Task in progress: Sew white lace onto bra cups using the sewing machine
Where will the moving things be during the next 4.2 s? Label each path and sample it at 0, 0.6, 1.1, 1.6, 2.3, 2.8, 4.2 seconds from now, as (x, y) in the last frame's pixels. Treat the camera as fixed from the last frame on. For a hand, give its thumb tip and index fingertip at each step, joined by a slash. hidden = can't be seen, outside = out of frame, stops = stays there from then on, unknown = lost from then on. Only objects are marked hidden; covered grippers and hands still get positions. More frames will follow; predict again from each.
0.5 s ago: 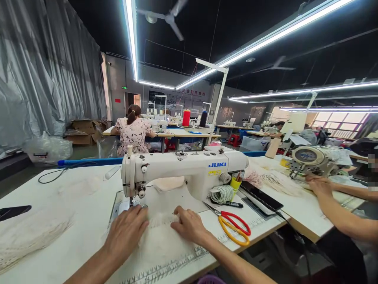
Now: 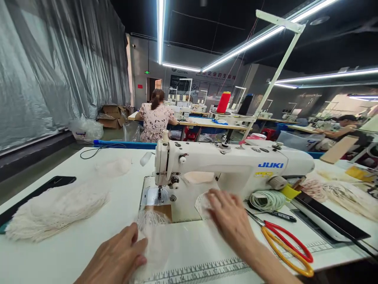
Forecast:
white lace and sheer mesh bra cup: (152, 237) (150, 237) (148, 231) (149, 226) (160, 212) (162, 214) (161, 207)
white lace panel: (208, 207) (217, 205) stops
left hand: (137, 249)/(137, 258) (141, 209)/(146, 214) (143, 205)/(148, 213) (143, 205)/(152, 207) (152, 195)/(158, 196) (166, 232)/(160, 227) (159, 216)/(164, 218)
right hand: (214, 208)/(206, 199) (176, 240)/(171, 243) (161, 243)/(170, 241) (159, 219)/(160, 222) (170, 202)/(170, 206) (162, 231)/(168, 223) (169, 219)/(171, 228)

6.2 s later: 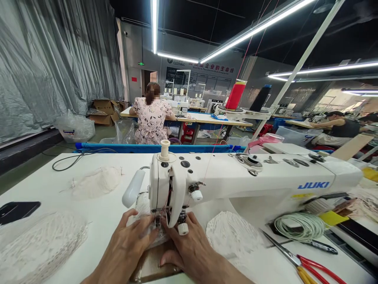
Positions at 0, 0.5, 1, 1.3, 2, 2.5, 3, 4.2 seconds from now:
white lace and sheer mesh bra cup: (152, 223) (151, 222) (150, 220) (149, 221) (143, 216) outside outside hidden
left hand: (152, 230)/(162, 230) (153, 234)/(161, 230) (153, 243)/(159, 242) (149, 243)/(159, 241) (148, 225)/(153, 216) outside outside unknown
right hand: (156, 262)/(163, 223) (157, 271)/(162, 229) (162, 267)/(165, 246) (163, 261)/(166, 247) (166, 245)/(163, 229) outside/(146, 269) outside unknown

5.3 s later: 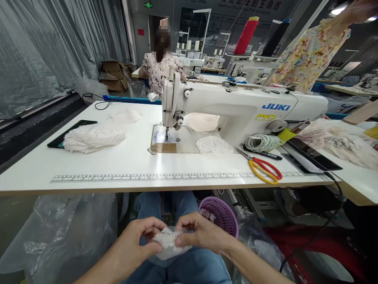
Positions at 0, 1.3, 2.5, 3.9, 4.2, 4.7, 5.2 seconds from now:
white lace and sheer mesh bra cup: (168, 242) (167, 248) (167, 241) (164, 235) (162, 236) (158, 241) (157, 240)
left hand: (160, 247)/(168, 235) (166, 233)/(152, 240) (171, 240)/(164, 235) (165, 231)/(161, 238) (165, 225)/(162, 235) stops
right hand: (176, 249)/(177, 242) (204, 265)/(190, 255) (177, 247)/(178, 243) (167, 234)/(173, 230) (166, 231)/(171, 225) (169, 227)/(166, 224) (167, 225)/(165, 232)

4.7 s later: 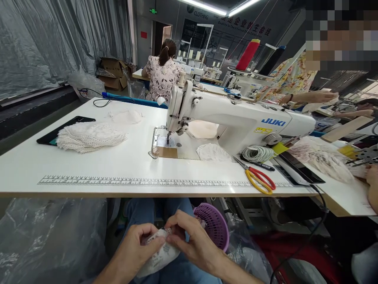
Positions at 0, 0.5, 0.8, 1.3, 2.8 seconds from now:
white lace and sheer mesh bra cup: (158, 252) (158, 251) (159, 253) (160, 251) (166, 154)
left hand: (167, 235)/(158, 246) (168, 234)/(160, 246) (169, 238)/(161, 249) (167, 235)/(163, 248) (160, 150)/(168, 152)
right hand: (170, 236)/(167, 234) (169, 235)/(167, 242) (168, 234)/(170, 236) (168, 233)/(172, 229) (176, 151)/(172, 152)

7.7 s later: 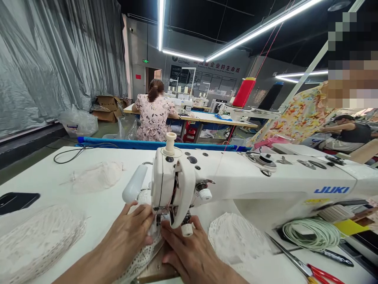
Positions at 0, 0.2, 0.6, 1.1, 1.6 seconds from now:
white lace and sheer mesh bra cup: (145, 241) (145, 243) (139, 228) (138, 225) (140, 221)
left hand: (148, 227)/(157, 225) (151, 229)/(158, 228) (159, 258)/(153, 256) (147, 258)/(160, 248) (150, 249)/(163, 233)
right hand: (162, 254)/(160, 229) (164, 260)/(161, 239) (164, 281)/(160, 252) (160, 281)/(161, 252) (162, 263)/(163, 238)

